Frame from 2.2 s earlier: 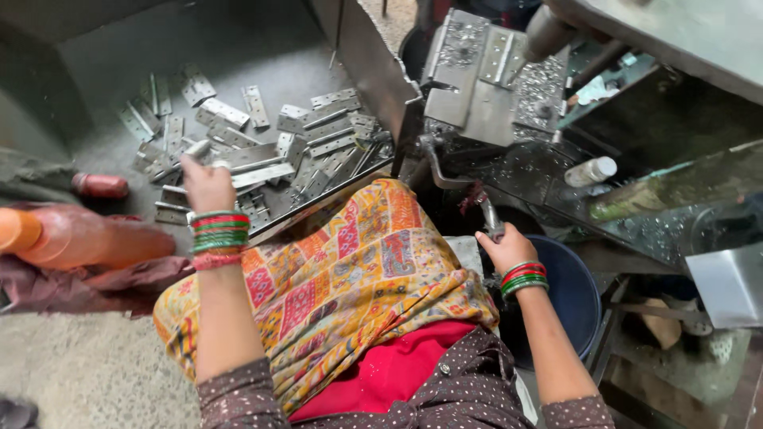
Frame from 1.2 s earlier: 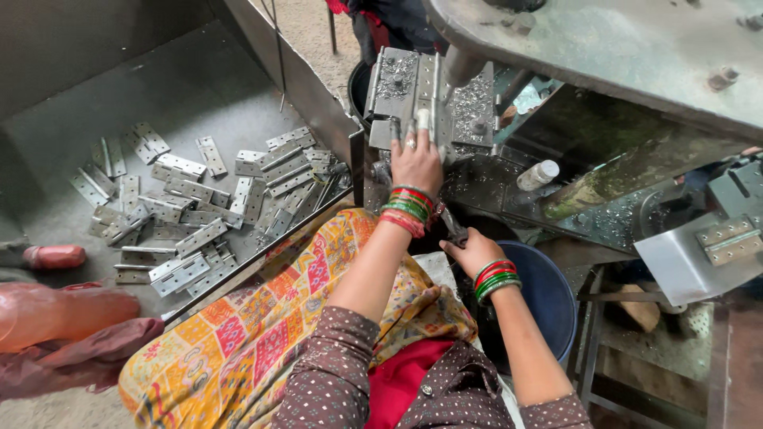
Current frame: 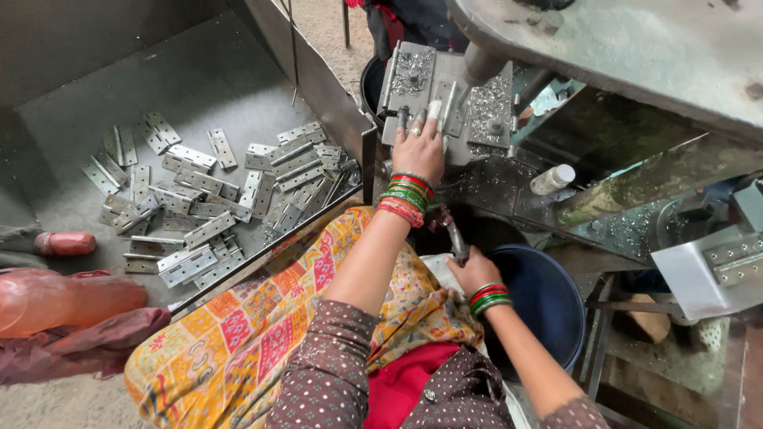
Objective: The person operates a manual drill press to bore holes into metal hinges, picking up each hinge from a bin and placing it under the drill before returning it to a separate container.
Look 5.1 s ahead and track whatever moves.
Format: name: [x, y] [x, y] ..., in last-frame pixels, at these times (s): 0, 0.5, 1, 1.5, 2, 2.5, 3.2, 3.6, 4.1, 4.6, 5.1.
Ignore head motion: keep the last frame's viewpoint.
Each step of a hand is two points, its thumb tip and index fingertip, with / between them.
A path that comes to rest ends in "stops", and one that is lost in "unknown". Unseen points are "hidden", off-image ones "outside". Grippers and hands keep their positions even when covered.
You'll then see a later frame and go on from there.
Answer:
steel hinge: [448, 105] [448, 96] [445, 83] [442, 167] [445, 133] [442, 128] [441, 120] [444, 114] [442, 109] [443, 96] [450, 100]
left hand: [436, 141]/[435, 133] [435, 133]/[434, 128] [435, 122]/[436, 118] [434, 184]/[436, 169] [438, 147]/[438, 130] [441, 153]/[437, 141] [438, 144]/[433, 138] [439, 141]/[436, 135] [432, 145]/[430, 140] [433, 139]/[431, 136] [436, 150]/[434, 144]

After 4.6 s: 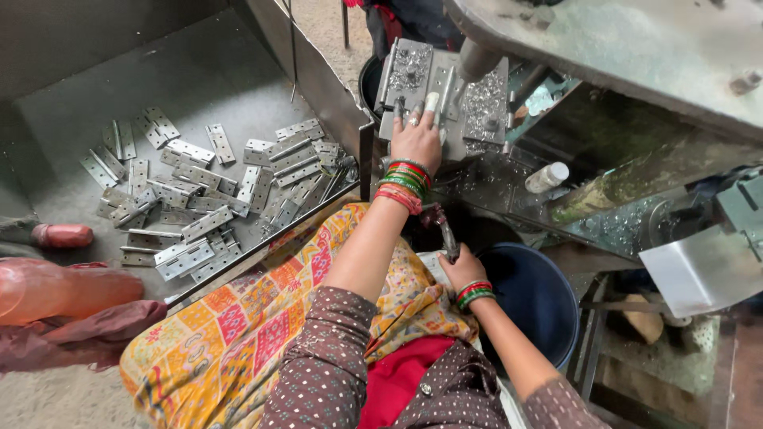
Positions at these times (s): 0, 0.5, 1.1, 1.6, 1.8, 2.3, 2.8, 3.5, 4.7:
metal drill press lever handle: [447, 236] [448, 234] [450, 228] [457, 235] [458, 232] [455, 233] [456, 233] [456, 231] [456, 223]
steel hinge: [207, 223] [207, 223] [194, 217] [197, 215] [235, 196] [438, 127] [444, 129] [440, 127] [442, 122]
left hand: [435, 134]/[433, 130] [438, 144]/[436, 139] [195, 221]/[194, 208] [193, 224]/[199, 210] [229, 212]/[232, 196] [412, 135]/[418, 124] [417, 144]/[426, 126] [422, 151]/[423, 141] [437, 139]/[430, 133]

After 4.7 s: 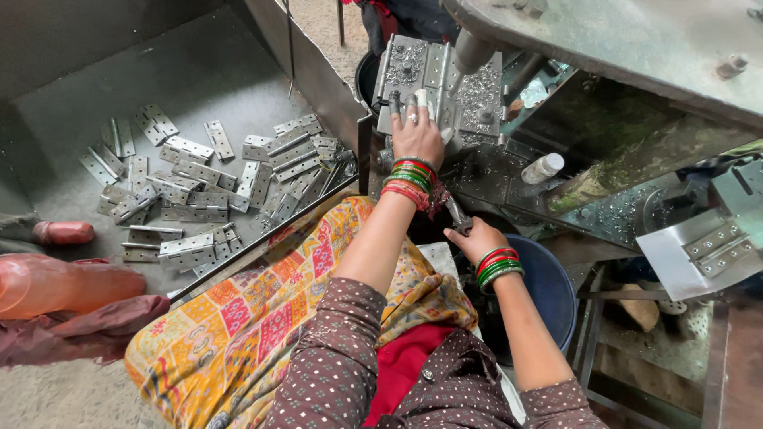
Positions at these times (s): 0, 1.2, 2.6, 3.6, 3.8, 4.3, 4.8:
metal drill press lever handle: [455, 213] [452, 214] [446, 235] [455, 220] [454, 220] [455, 219] [447, 221]
steel hinge: [438, 112] [438, 98] [442, 75] [442, 107] [438, 122] [442, 118] [435, 107]
left hand: [433, 130]/[426, 124] [433, 123]/[431, 117] [433, 112]/[432, 110] [451, 121]/[451, 113] [429, 132]/[429, 107] [435, 143]/[430, 130] [438, 134]/[430, 130]
right hand: [447, 232]/[469, 233] [444, 235]/[465, 235] [437, 246]/[455, 246] [445, 237]/[465, 242] [445, 237]/[465, 240] [445, 237]/[466, 238] [439, 239]/[456, 241]

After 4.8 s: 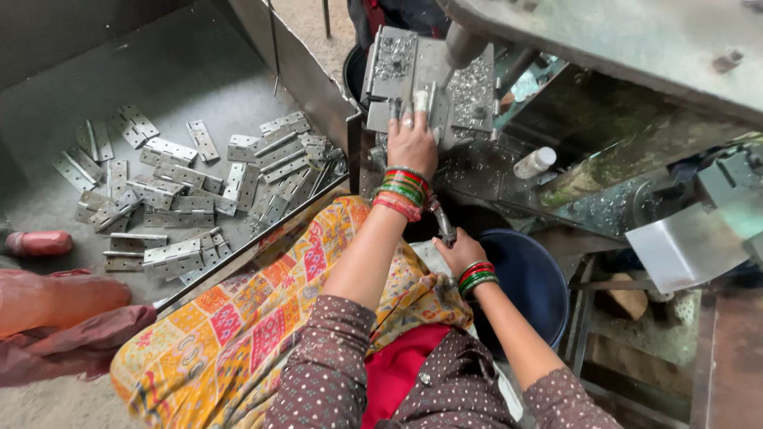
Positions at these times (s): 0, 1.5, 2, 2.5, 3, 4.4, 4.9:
steel hinge: [430, 110] [439, 86] [443, 75] [435, 70] stops
steel hinge: [172, 256] [172, 256] [172, 256] [172, 256] [180, 253] [427, 113] [429, 111]
left hand: [433, 136]/[425, 133] [431, 124]/[428, 123] [438, 121]/[436, 120] [288, 215]/[280, 197] [195, 256]/[146, 248] [426, 143]/[423, 140] [424, 139]/[422, 133]

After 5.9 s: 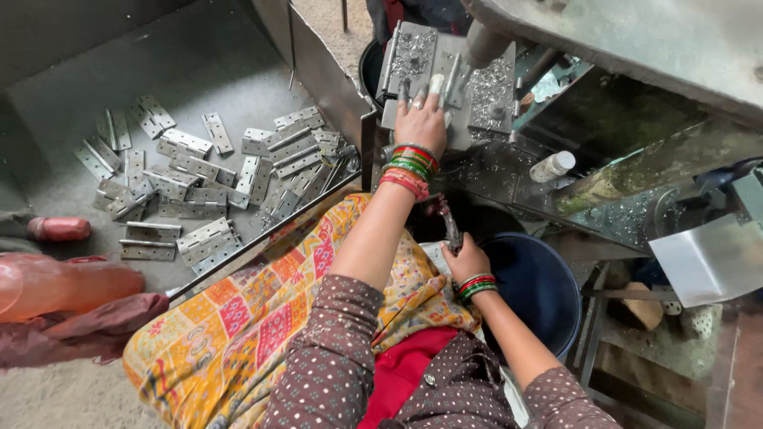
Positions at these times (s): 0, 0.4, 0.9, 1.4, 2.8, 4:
steel hinge: [451, 79] [450, 61] [444, 120] [444, 116] [451, 88] [450, 66]
left hand: [437, 118]/[437, 116] [440, 103]/[440, 103] [440, 164]/[439, 158] [456, 123]/[457, 116] [446, 116]/[443, 115] [442, 115]/[441, 114]

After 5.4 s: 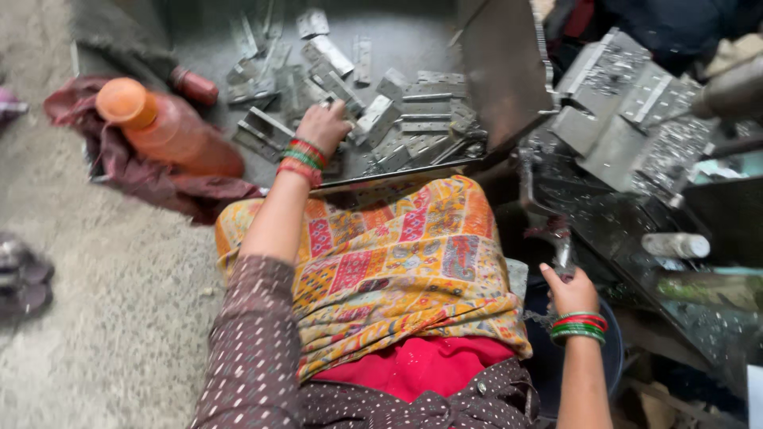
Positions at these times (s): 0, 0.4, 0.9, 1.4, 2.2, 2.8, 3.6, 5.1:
metal drill press lever handle: [561, 253] [552, 249] [557, 251] [554, 247] [531, 252] [537, 247] [552, 248] [557, 247]
steel hinge: [652, 99] [652, 99] [652, 99] [652, 99] [668, 83] hidden hidden hidden
steel hinge: [337, 119] [637, 128] [678, 166] [668, 143] [670, 137] [686, 115] [686, 114] [675, 159]
left hand: [342, 127]/[346, 128] [547, 151]/[555, 137] [583, 188]/[594, 163] [603, 159]/[601, 145] [598, 149]/[598, 141] [596, 145]/[594, 141] [602, 147]/[596, 147] [599, 177]/[599, 161]
right hand: [542, 265]/[553, 279] [536, 262]/[548, 269] [539, 262]/[557, 270] [536, 262]/[554, 271] [515, 263]/[530, 272] [520, 262]/[535, 270] [536, 262]/[551, 273] [539, 262]/[555, 272]

